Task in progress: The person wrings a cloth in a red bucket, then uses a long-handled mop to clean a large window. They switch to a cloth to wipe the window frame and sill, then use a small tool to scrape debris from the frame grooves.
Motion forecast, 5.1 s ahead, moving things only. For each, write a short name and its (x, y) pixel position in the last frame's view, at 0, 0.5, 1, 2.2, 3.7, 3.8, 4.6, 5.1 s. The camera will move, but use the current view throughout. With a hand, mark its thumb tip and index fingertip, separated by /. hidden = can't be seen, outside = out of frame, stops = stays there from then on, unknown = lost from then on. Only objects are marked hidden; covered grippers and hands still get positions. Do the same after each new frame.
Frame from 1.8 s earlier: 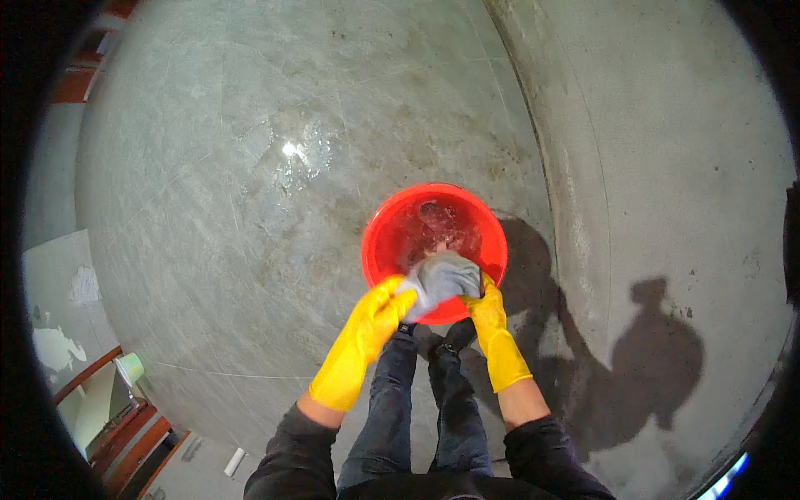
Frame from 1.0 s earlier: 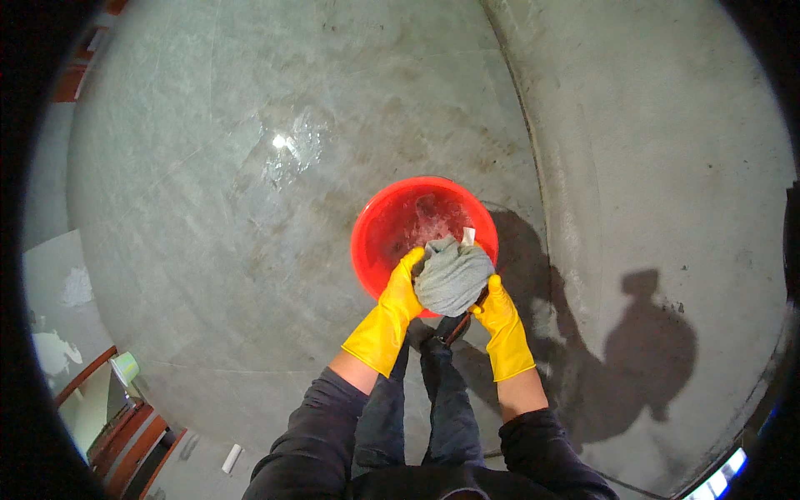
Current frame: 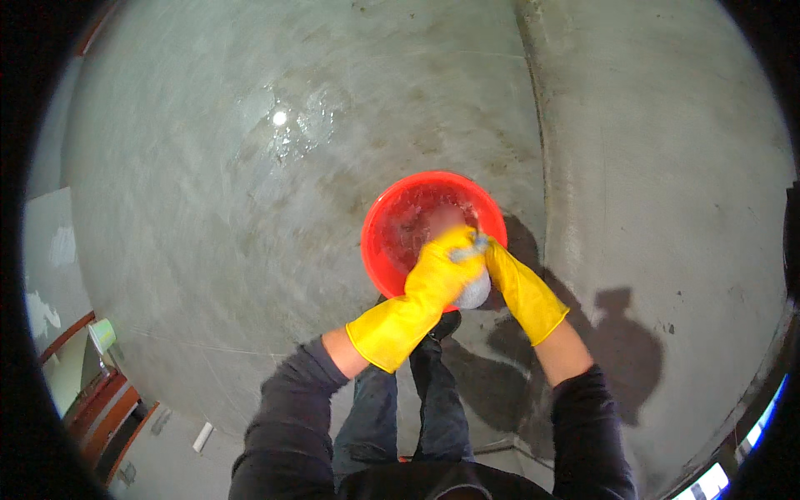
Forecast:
grey striped cloth: (472, 275) (466, 258) (484, 311) (614, 449) hidden hidden (562, 392) (390, 355)
thin dark stick: (507, 276) (543, 258) (522, 274) hidden outside outside (465, 489) (466, 494)
left hand: (478, 263)/(476, 262) (423, 238)/(438, 227) (512, 365)/(514, 373) (646, 427)/(659, 402) unknown
right hand: (464, 240)/(445, 234) (538, 243)/(493, 222) (482, 291)/(455, 289) (622, 418)/(628, 388) outside outside (471, 492)/(467, 482) (461, 498)/(471, 491)

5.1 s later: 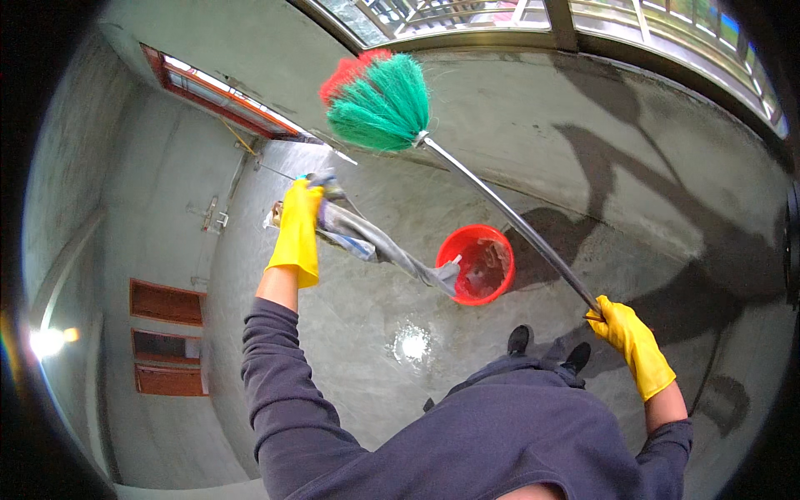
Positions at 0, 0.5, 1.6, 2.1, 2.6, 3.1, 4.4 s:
grey striped cloth: (369, 235) (351, 195) (322, 61) (296, 48) (303, 129) (272, 130) (332, 94)
long-handled broom with green and red bristles: (515, 220) (508, 226) (505, 201) (543, 185) (530, 184) (468, 274) (515, 232)
thin dark stick: (594, 319) (589, 318) (574, 280) hidden hidden hidden (631, 314)
left hand: (319, 188)/(308, 183) (276, 163)/(282, 155) (290, 53)/(311, 26) (219, 37)/(236, 31) (202, 87)/(210, 80) (242, 89)/(251, 78) (299, 76)/(315, 75)
right hand: (592, 324)/(597, 314) (583, 318)/(590, 315) (570, 292)/(578, 288) (607, 289)/(605, 295) (601, 295)/(599, 300) (560, 363)/(558, 360) (597, 301)/(609, 304)

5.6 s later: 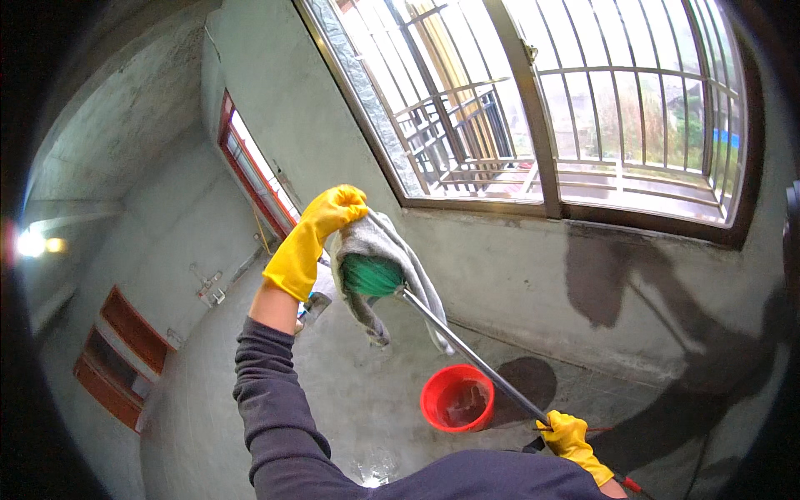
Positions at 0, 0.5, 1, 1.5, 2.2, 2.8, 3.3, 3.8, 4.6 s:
grey striped cloth: (378, 240) (418, 195) (418, 196) (416, 230) (430, 135) (528, 0) (556, 52) (519, 49) hidden
long-handled broom with green and red bristles: (481, 365) (542, 312) (540, 335) (533, 343) (548, 284) (664, 210) (676, 242) (662, 208) (628, 100)
thin dark stick: (569, 430) (566, 361) hidden hidden hidden (682, 376) (687, 426) hidden hidden
left hand: (367, 205)/(365, 206) (451, 274)/(455, 259) (392, 128)/(397, 123) (391, 171)/(401, 163) (392, 109)/(389, 109) (469, 92)/(473, 82) (396, 65)/(398, 61) (484, 168)/(486, 160) (618, 302)/(614, 312)
right hand: (537, 424)/(549, 422) (556, 367)/(568, 369) (560, 412)/(573, 413) (569, 429)/(588, 432) (582, 433)/(596, 437) (646, 371)/(648, 375) (650, 419)/(655, 426) (659, 367)/(667, 364) outside

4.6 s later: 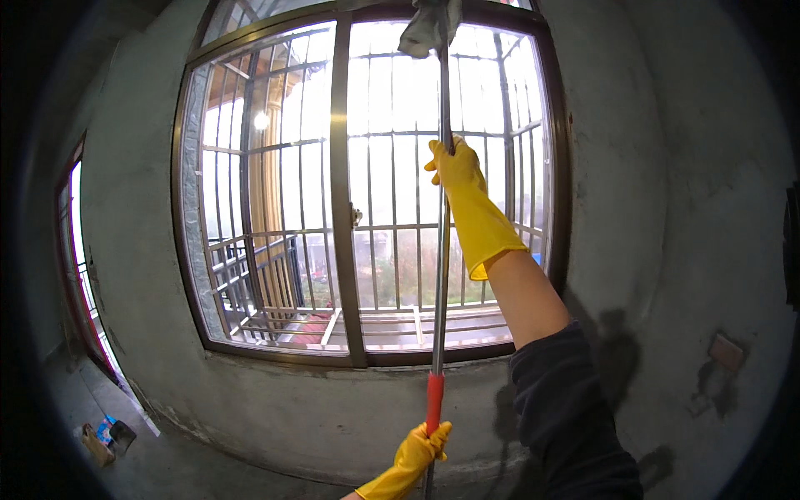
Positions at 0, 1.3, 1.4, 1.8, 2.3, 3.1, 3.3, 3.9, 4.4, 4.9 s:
grey striped cloth: (431, 25) (550, 65) (527, 72) (384, 52) (387, 125) (394, 73) (388, 50) (393, 237) (431, 71) (454, 220)
long-handled broom with green and red bristles: (442, 262) (474, 265) (439, 272) (302, 296) (326, 294) (319, 283) (291, 269) (353, 385) (371, 285) (388, 358)
thin dark stick: hidden hidden hidden hidden hidden (352, 234) (312, 167) (357, 171) (395, 175) (368, 418)
left hand: (447, 426)/(446, 434) (409, 455)/(405, 460) (384, 475)/(379, 482) outside (359, 492)/(354, 499) outside outside outside (358, 498)/outside outside
right hand: (430, 142)/(432, 156) (488, 164)/(488, 175) (453, 170)/(454, 183) (307, 199)/(316, 211) (309, 309)/(318, 307) (336, 193)/(339, 202) (310, 181)/(320, 188) (317, 447)/(321, 443) (378, 192)/(384, 200) (359, 412)/(365, 408)

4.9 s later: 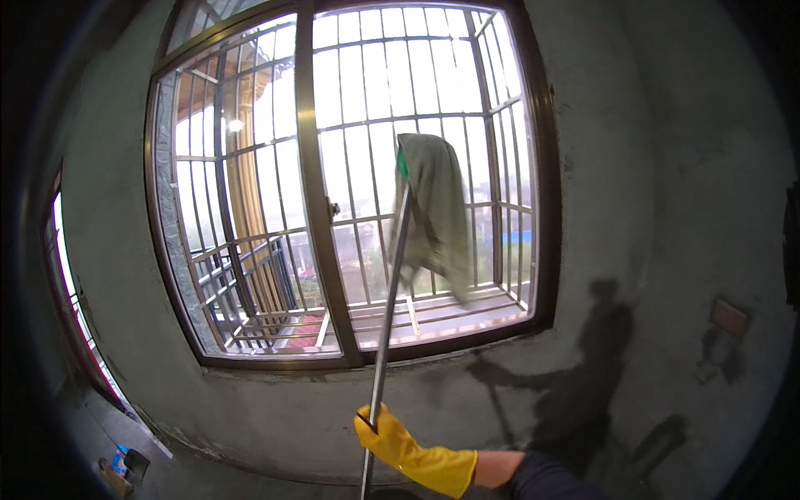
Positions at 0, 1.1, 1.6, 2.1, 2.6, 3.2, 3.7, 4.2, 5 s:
grey striped cloth: (435, 206) (526, 51) (536, 85) (548, 153) (544, 48) (346, 34) (350, 37) (411, 25) (372, 202)
long-handled broom with green and red bristles: (381, 356) (475, 261) (453, 310) (458, 320) (438, 234) (283, 280) (336, 293) (299, 289) (327, 369)
thin dark stick: (368, 422) (480, 185) (469, 257) (452, 339) (465, 210) (269, 196) (335, 197) hidden hidden
left hand: outside (442, 464)/(437, 476) outside outside (402, 468)/(394, 474) outside outside outside outside
right hand: (358, 418)/(364, 412) (477, 197)/(479, 202) (459, 260)/(459, 269) (439, 336)/(440, 336) (443, 144)/(445, 153) (274, 219)/(286, 217) (320, 213)/(324, 215) (292, 207)/(299, 204) (314, 460)/(315, 445)

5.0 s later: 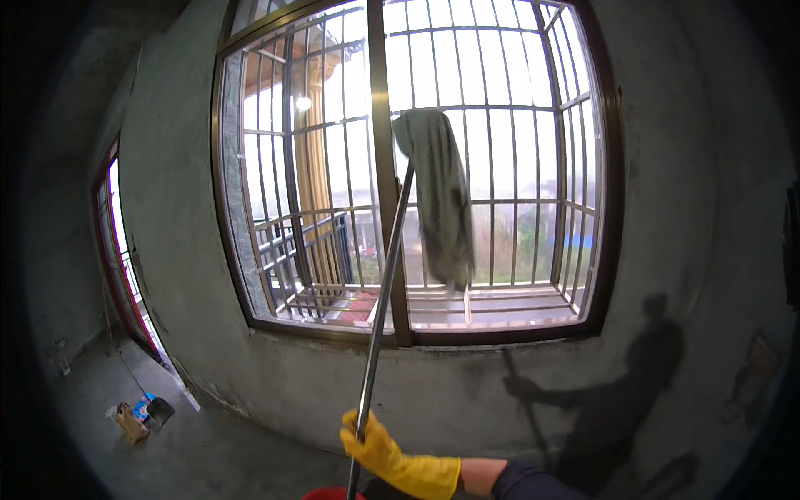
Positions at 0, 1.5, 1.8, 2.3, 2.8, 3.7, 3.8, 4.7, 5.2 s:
grey striped cloth: (440, 187) (424, 152) (452, 249) (571, 128) (587, 287) (611, 277) (605, 299) (615, 130) (614, 138)
long-handled broom with green and red bristles: (375, 344) (356, 348) (392, 392) (449, 329) (495, 388) (516, 398) (520, 405) (498, 312) (513, 310)
thin dark stick: hidden (338, 394) (371, 477) (468, 268) (461, 442) (480, 452) (477, 469) (519, 269) hidden
right hand: (343, 428)/(348, 414) (337, 393)/(344, 399) (358, 471)/(369, 465) (459, 275)/(465, 281) (452, 438)/(459, 438) (475, 443)/(475, 446) (470, 459)/(470, 460) (511, 268)/(509, 273) (505, 273)/(503, 277)

